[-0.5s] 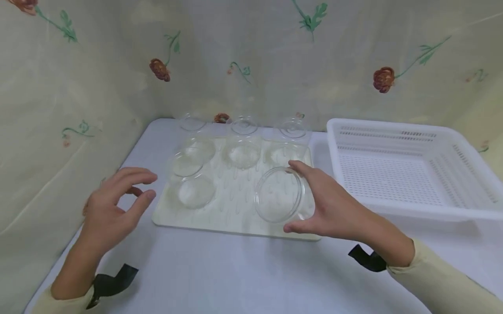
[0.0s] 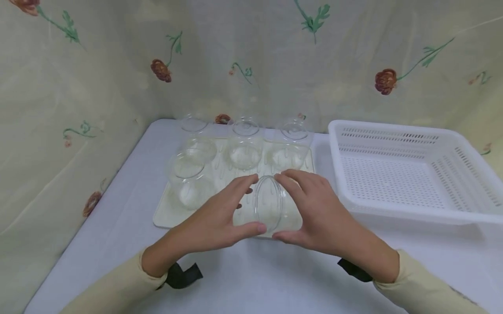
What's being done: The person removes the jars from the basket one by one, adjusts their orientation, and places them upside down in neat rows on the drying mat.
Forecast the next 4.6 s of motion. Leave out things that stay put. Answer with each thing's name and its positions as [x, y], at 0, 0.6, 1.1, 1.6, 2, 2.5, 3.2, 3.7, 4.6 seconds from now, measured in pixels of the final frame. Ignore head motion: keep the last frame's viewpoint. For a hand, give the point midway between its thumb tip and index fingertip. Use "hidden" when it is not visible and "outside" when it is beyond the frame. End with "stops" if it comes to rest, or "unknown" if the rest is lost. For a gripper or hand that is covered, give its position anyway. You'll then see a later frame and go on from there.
clear plastic jar: [277, 204] [276, 207] [276, 219] [274, 237] [274, 234] [275, 234] [292, 214] [292, 190] [274, 186]
left hand: [266, 196] [277, 201] [265, 213] [253, 225] [252, 219] [257, 213] [206, 224] [184, 211] [186, 211]
right hand: [278, 204] [275, 207] [281, 222] [287, 235] [293, 234] [302, 229] [306, 210] [299, 176] [278, 173]

